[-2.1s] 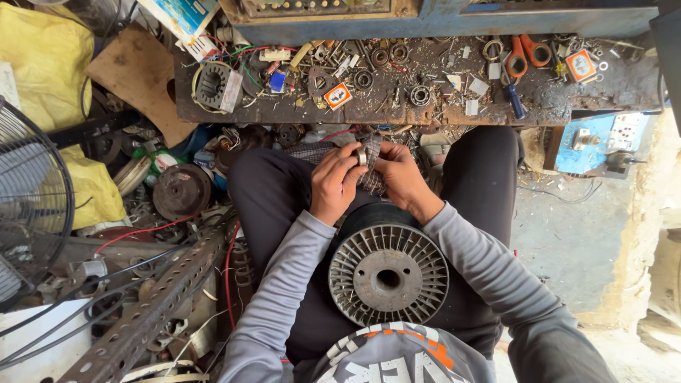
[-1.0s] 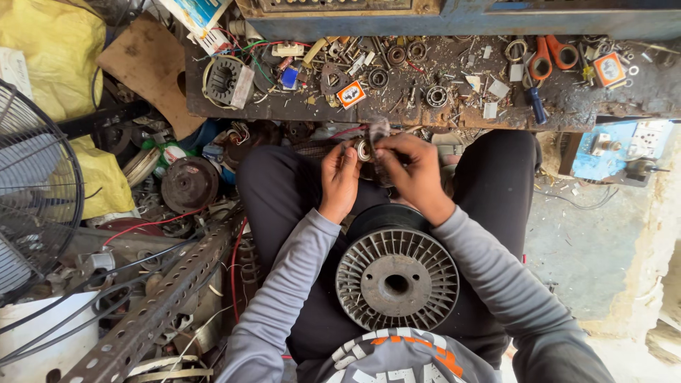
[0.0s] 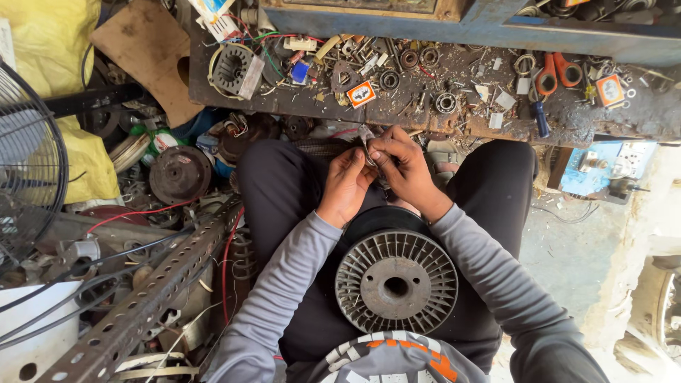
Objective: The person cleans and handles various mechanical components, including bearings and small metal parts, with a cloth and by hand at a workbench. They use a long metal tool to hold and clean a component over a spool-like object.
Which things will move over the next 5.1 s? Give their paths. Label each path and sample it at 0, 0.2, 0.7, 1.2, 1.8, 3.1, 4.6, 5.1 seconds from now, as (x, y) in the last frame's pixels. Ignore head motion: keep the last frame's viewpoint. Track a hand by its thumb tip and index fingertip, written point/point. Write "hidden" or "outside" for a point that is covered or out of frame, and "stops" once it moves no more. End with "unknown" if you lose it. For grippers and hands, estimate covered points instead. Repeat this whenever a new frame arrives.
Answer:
shiny steel ball bearing: (369, 156) (360, 162) (358, 144) (381, 104) (444, 85) stops
brown checkered cloth: (368, 140) (360, 153) (380, 161) (378, 162) (397, 167) (391, 162) (359, 160) (354, 167)
small steel ball bearing: (429, 55) (429, 55) (429, 55) (429, 55) hidden hidden (346, 101) (393, 85)
left hand: (358, 153)/(368, 152) (357, 152)/(363, 150) (340, 142)/(357, 139) (405, 108)/(400, 106) (459, 101)/(455, 84) (424, 75)/(433, 55) (356, 109)/(347, 92) (401, 97)/(401, 78)
right hand: (371, 154)/(369, 148) (367, 165)/(364, 161) (384, 180)/(384, 182) (356, 195)/(364, 192) (354, 191)/(347, 175) (348, 202)/(353, 190) (366, 167)/(367, 162) (358, 179)/(364, 177)

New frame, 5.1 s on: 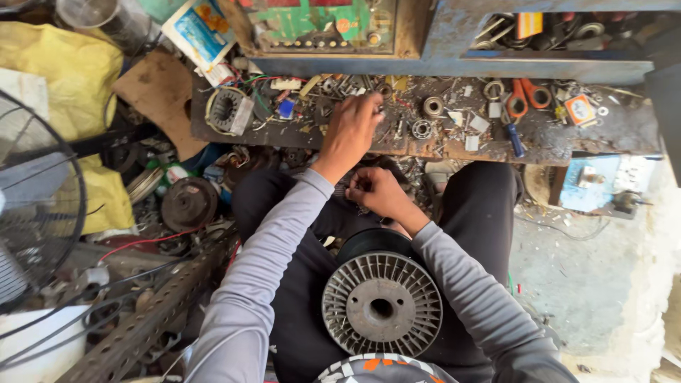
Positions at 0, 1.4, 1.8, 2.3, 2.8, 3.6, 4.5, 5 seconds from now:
brown checkered cloth: (346, 185) (343, 187) (346, 187) (336, 169) (342, 173) (339, 169) (330, 173) (342, 177)
small steel ball bearing: (377, 107) (284, 97) stops
small dark ball bearing: hidden (366, 113) (343, 125) (331, 176) (337, 178) stops
left hand: (382, 118)/(380, 101) (366, 125)/(370, 102) (359, 119)/(347, 108) (331, 173)/(324, 158) (336, 174)/(342, 164) (341, 168)/(348, 170) (340, 167)/(349, 165) (335, 163)/(343, 167)
right hand: (350, 196)/(356, 194) (351, 202)/(352, 194) (355, 199)/(353, 191) (340, 194)/(333, 169) (351, 188)/(346, 182) (345, 172)/(345, 166) (336, 180)/(333, 174) (344, 197)/(339, 191)

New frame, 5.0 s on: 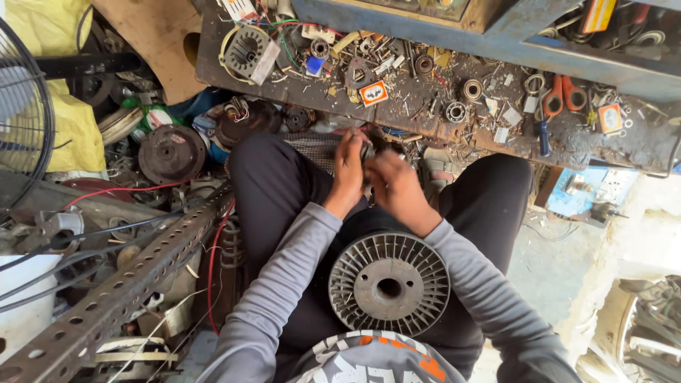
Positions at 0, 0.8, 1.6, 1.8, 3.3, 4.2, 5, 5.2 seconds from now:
brown checkered cloth: (372, 151) (406, 168) (367, 137) (372, 139) (379, 170) (392, 166) (380, 187) (384, 181)
small dark ball bearing: (366, 151) (360, 156) hidden hidden hidden hidden (349, 143) (355, 134)
left hand: (356, 134)/(364, 140) (350, 137)/(359, 145) (359, 143)/(369, 139) (361, 144)/(366, 134) (354, 143)/(363, 144) (366, 165)/(365, 170) (351, 152)/(350, 150) (357, 142)/(355, 141)
right hand: (370, 173)/(368, 166) (433, 157)/(411, 148) (364, 168)/(364, 155) (372, 170)/(370, 163) (386, 158)/(377, 153) (424, 147)/(418, 135) (396, 186)/(384, 175) (386, 195)/(375, 169)

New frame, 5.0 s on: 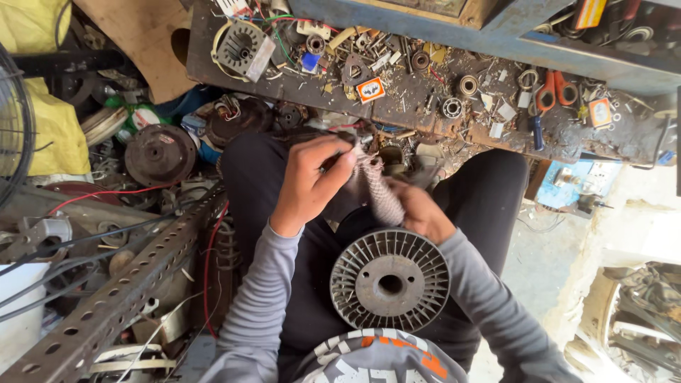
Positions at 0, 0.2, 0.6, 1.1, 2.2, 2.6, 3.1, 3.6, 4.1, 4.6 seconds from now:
brown checkered cloth: (377, 186) (381, 180) (403, 170) (394, 169) (380, 156) (378, 157) (389, 156) (398, 161) (395, 153) (400, 164)
small dark ball bearing: (348, 143) (354, 133) (348, 160) hidden hidden hidden hidden hidden hidden hidden
left hand: (351, 152)/(349, 150) (356, 142)/(354, 141) (338, 140)/(348, 153) (345, 141)/(356, 139) (363, 146)/(377, 137) (340, 141)/(344, 132) (348, 144)/(361, 132) (356, 146)/(368, 143) (372, 144)/(381, 141) (379, 156)/(378, 144)
right hand: (391, 184)/(378, 173) (382, 194)/(370, 168) (383, 183)/(377, 163) (376, 190)/(371, 177) (365, 174)/(360, 153) (387, 150)/(373, 144) (380, 158)/(373, 150) (402, 155)/(387, 149) (378, 160)/(373, 153) (391, 155)/(382, 148)

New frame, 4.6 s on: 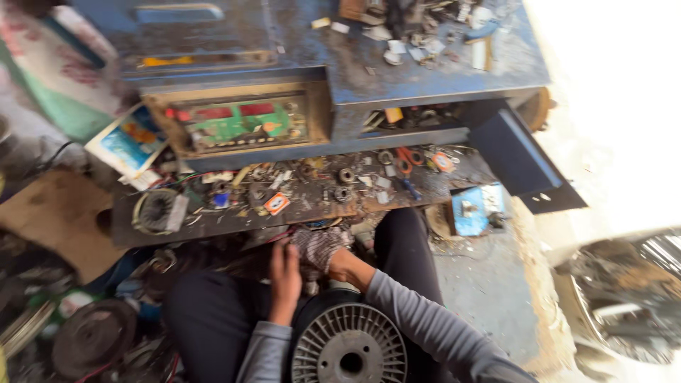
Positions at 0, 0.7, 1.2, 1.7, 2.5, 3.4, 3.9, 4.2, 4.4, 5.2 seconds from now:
brown checkered cloth: (317, 246) (323, 250) (317, 253) (320, 252) (338, 239) (322, 259) (315, 261) (309, 257) (315, 251) (299, 259)
small dark ball bearing: hidden hidden hidden hidden (268, 268) (247, 251) (256, 267) (262, 276) (258, 275) (237, 248)
left hand: (291, 247)/(289, 238) (289, 247)/(289, 240) (290, 251)/(279, 242) (279, 250)/(281, 238) (245, 255)/(265, 232) (252, 251)/(255, 236) (261, 255)/(266, 244) (244, 260)/(253, 243) (240, 260)/(250, 244) (214, 281)/(242, 227)
right hand: (306, 241)/(297, 240) (304, 248)/(296, 245) (310, 250)/(302, 249) (307, 267)/(296, 254) (319, 251)/(313, 240) (320, 281)/(310, 266) (304, 267)/(297, 257) (301, 246)/(293, 242) (307, 246)/(296, 243) (298, 269)/(288, 251)

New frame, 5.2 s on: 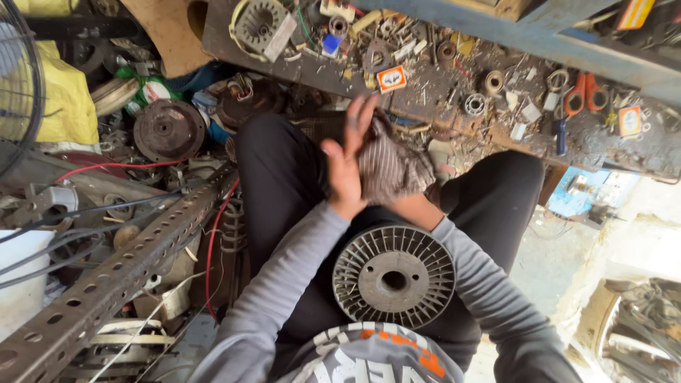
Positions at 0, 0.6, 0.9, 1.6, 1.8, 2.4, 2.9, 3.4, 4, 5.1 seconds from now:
brown checkered cloth: (392, 163) (427, 163) (407, 160) (410, 164) (413, 173) (408, 166) (406, 164) (405, 162) (406, 160) (401, 163)
small dark ball bearing: (353, 123) (367, 134) (375, 140) (385, 160) (390, 159) (386, 161) (386, 159) (382, 159) (388, 160) (378, 160)
left hand: (319, 148)/(364, 101) (393, 175)/(389, 163) (380, 168)/(377, 154) (391, 171)/(389, 151) (392, 168)/(389, 148) (387, 166)/(385, 149) (394, 169)/(386, 148) (391, 166)/(387, 148) (393, 173)/(388, 146) (391, 181)/(383, 146)
right hand: (384, 172)/(385, 149) (448, 142)/(432, 137) (420, 151)/(415, 141) (406, 153)/(399, 144) (410, 152)/(395, 143) (411, 157)/(401, 145) (408, 148)/(396, 144) (397, 159)/(394, 142) (398, 154)/(394, 141) (395, 161)/(390, 144)

